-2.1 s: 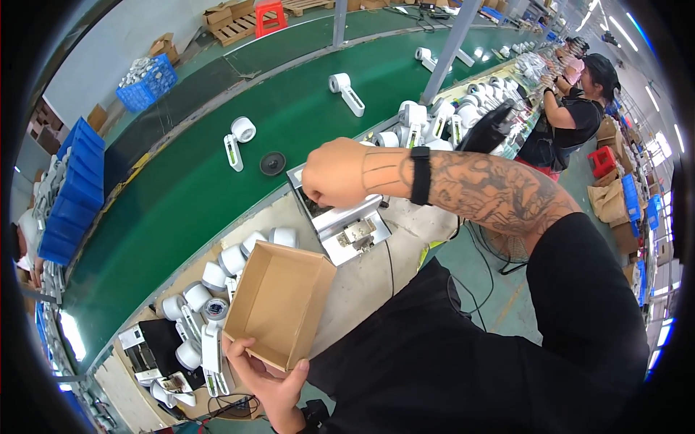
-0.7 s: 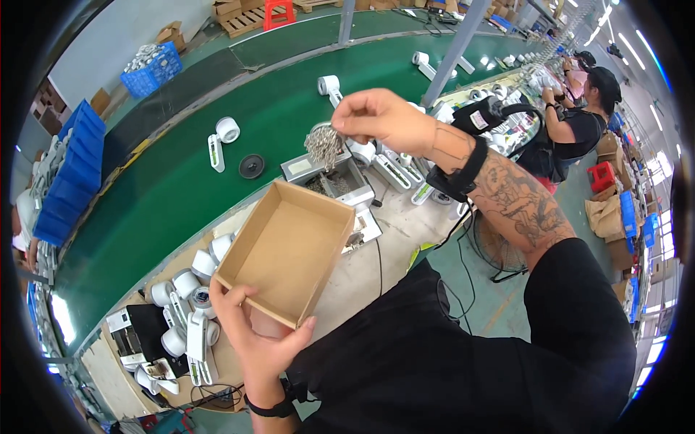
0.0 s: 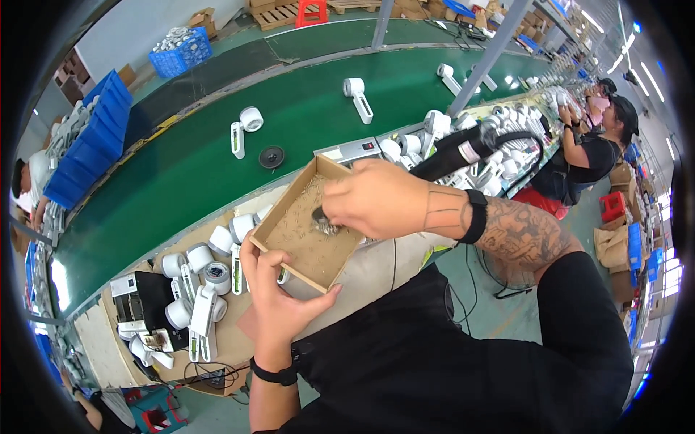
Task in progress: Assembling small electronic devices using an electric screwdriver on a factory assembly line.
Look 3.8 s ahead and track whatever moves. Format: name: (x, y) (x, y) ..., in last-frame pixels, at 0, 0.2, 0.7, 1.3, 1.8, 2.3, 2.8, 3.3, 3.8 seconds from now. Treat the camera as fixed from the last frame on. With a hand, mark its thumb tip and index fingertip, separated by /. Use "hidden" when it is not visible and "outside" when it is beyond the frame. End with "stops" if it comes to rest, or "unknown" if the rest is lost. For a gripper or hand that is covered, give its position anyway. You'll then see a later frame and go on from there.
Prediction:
shallow cardboard box: (308, 224) (312, 222) (326, 205) (342, 289) (356, 286) stops
round magnet with screws: (325, 220) (337, 211) (362, 196) (378, 282) (367, 279) hidden hidden hidden hidden
black round cover: (271, 157) (271, 157) (271, 157) (271, 157) (271, 157) (253, 147) (290, 138) (293, 82) outside
left hand: (333, 291)/(288, 262) (334, 287)/(292, 258) (344, 272)/(304, 241) (356, 341)/(317, 317) (344, 331)/(329, 300) (262, 174)/(244, 159) (287, 192)/(273, 171) (274, 220)/(240, 180) unknown
right hand: (341, 225)/(343, 217) (357, 218)/(361, 210) (377, 200)/(364, 187) (398, 289)/(384, 266) (372, 290)/(375, 276) (364, 283)/(366, 274) stops

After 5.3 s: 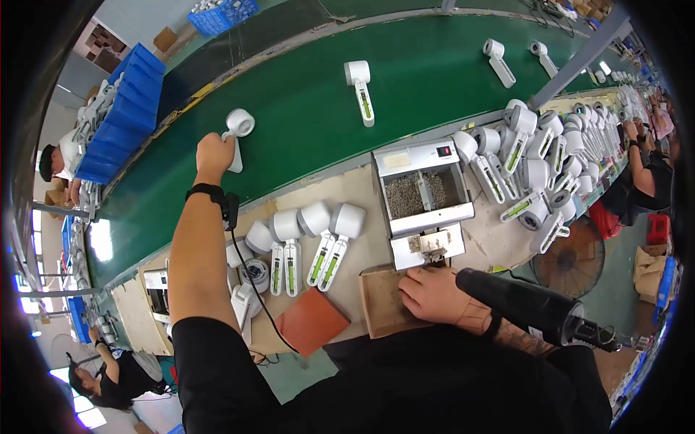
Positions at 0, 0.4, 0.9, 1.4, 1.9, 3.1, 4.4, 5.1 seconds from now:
round magnet with screws: hidden hidden (419, 305) (407, 301) (405, 298) (395, 312) (394, 310) (395, 292)
white handheld fan body: (236, 133) (292, 236) (310, 260) stops
left hand: (234, 136)/(226, 148) (287, 257)/(275, 259) (301, 284)/(280, 275) (393, 306)/(395, 294) (398, 320)/(382, 285) (388, 321)/(375, 295) (383, 314)/(376, 296) (386, 301)/(381, 289)
right hand: (407, 298)/(411, 293) (411, 308)/(411, 296) (425, 314)/(420, 293) (410, 323)/(407, 289) (402, 319)/(406, 289) (404, 327)/(401, 296) (411, 328)/(406, 307) (418, 321)/(410, 301)

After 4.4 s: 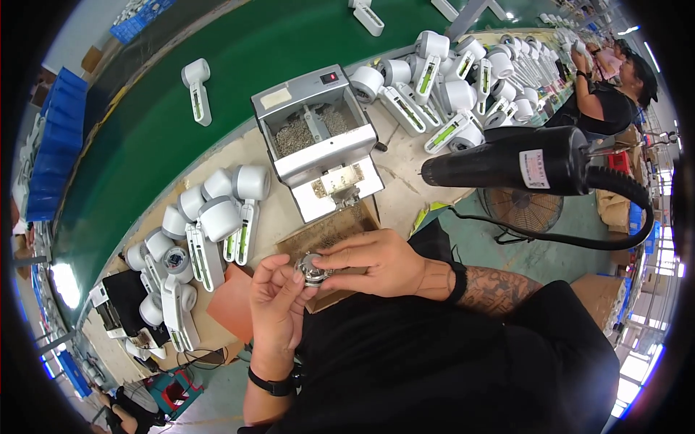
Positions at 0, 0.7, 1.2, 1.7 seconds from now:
round magnet with screws: (311, 269) (299, 244) (297, 127) (304, 131)
left hand: (300, 277)/(289, 258) (290, 257)/(281, 244) (291, 133)/(287, 124) (298, 138)/(295, 126)
right hand: (335, 287)/(321, 261) (349, 279)/(329, 256) (354, 277)/(341, 261) (355, 278)/(346, 266)

